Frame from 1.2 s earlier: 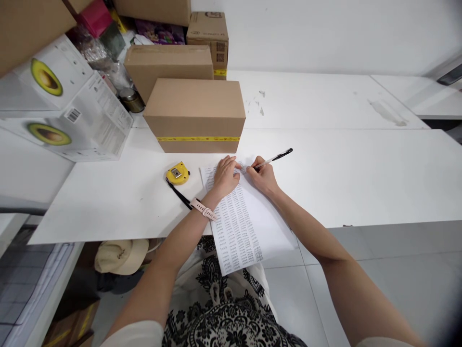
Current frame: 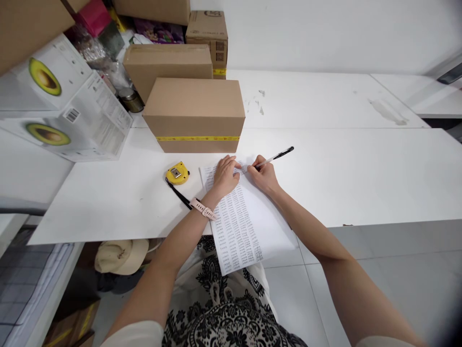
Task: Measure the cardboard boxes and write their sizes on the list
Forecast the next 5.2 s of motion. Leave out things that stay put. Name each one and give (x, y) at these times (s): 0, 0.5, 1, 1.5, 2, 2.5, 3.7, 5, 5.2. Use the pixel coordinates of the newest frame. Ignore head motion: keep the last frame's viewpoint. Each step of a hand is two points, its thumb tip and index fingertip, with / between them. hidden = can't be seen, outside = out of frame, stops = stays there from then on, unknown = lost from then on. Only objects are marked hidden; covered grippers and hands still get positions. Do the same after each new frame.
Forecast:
black and white pen: (271, 159) (271, 159) (260, 174) (255, 176) stops
yellow tape measure: (177, 173) (177, 173) (177, 173) (177, 173) (182, 171) (175, 219) (190, 345) (102, 166) (97, 128)
left hand: (234, 174)/(240, 170) (234, 174)/(240, 170) (234, 174)/(240, 170) (231, 162)/(238, 158) (194, 179)/(187, 163) (185, 225)/(180, 206) outside/(208, 327) (127, 158)/(130, 158) (126, 125)/(126, 131)
right hand: (249, 168)/(255, 170) (249, 168)/(254, 170) (263, 164)/(252, 160) (269, 159)/(263, 145) (270, 154)/(265, 146) (273, 154)/(267, 150) outside/(296, 338) (306, 114)/(315, 138) (269, 86)/(277, 103)

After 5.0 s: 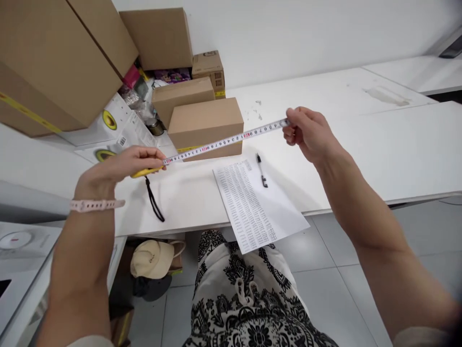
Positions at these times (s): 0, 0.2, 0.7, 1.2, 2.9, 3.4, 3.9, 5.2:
yellow tape measure: (147, 170) (143, 145) (145, 127) (152, 122) (143, 140) (145, 139) (145, 140) (224, 175)
cardboard box with yellow tape: (207, 128) (207, 128) (207, 128) (207, 128) (207, 140) (208, 139) (208, 139) (205, 143)
left hand: (164, 160)/(164, 162) (162, 139)/(160, 145) (164, 126)/(163, 129) (170, 124)/(167, 127) (164, 140)/(162, 141) (166, 143)/(163, 141) (166, 141)/(163, 139) (229, 154)/(226, 148)
right hand: (282, 109)/(295, 125) (257, 96)/(266, 107) (238, 104)/(241, 108) (232, 107)/(240, 112) (231, 107)/(239, 114) (230, 111)/(239, 116) (230, 113)/(240, 116) unknown

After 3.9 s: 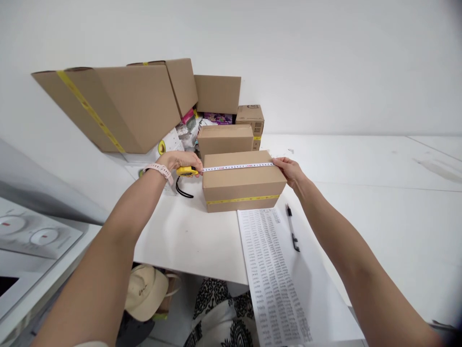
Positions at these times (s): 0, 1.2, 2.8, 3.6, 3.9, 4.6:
yellow tape measure: (187, 171) (263, 236) (268, 224) (265, 227) (244, 225) (195, 233)
cardboard box with yellow tape: (243, 180) (241, 193) stops
left hand: (204, 174)/(202, 173) (272, 213)/(265, 200) (273, 206)/(259, 188) (271, 207)/(259, 192) (252, 202)/(247, 203) (200, 212)/(195, 219)

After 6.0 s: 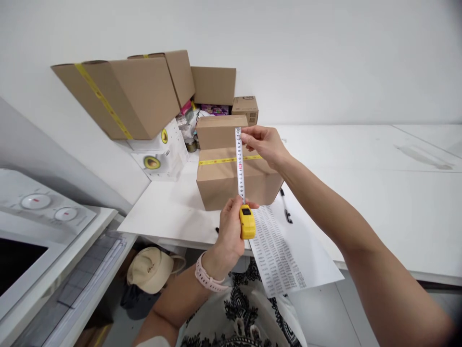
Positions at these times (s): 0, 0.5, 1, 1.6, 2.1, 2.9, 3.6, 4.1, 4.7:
yellow tape measure: (247, 222) (246, 209) (249, 207) (260, 216) (261, 202) (262, 204) (258, 199) (245, 228) (234, 210)
left hand: (244, 192)/(244, 204) (244, 180)/(244, 190) (243, 179)/(245, 193) (251, 190)/(251, 180) (251, 185)/(253, 176) (254, 187)/(251, 176) (251, 182)/(249, 178) (238, 194)/(246, 193) (241, 193)/(241, 186)
right hand: (236, 135)/(239, 133) (233, 145)/(238, 151) (238, 184)/(238, 188) (235, 143)/(241, 144) (237, 150)/(241, 144) (243, 150)/(244, 145) (239, 145)/(242, 144) (256, 188)/(256, 191) (281, 178)/(287, 183)

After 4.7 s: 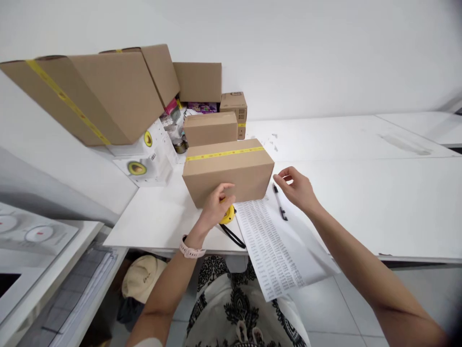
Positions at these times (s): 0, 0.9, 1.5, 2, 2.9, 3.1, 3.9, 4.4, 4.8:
black and white pen: (279, 201) (278, 194) (293, 177) (291, 184) stops
yellow tape measure: (227, 213) (214, 193) (211, 191) stops
printed paper list: (280, 239) (280, 239) (274, 234) (270, 238) stops
left hand: (234, 194)/(234, 187) (213, 181)/(212, 182) (269, 211)/(263, 188) (268, 213)/(267, 189) (257, 203)/(267, 205) stops
right hand: (274, 176)/(280, 181) (275, 190)/(273, 191) (293, 173)/(280, 181) (270, 191)/(276, 193) (270, 194)/(279, 199) stops

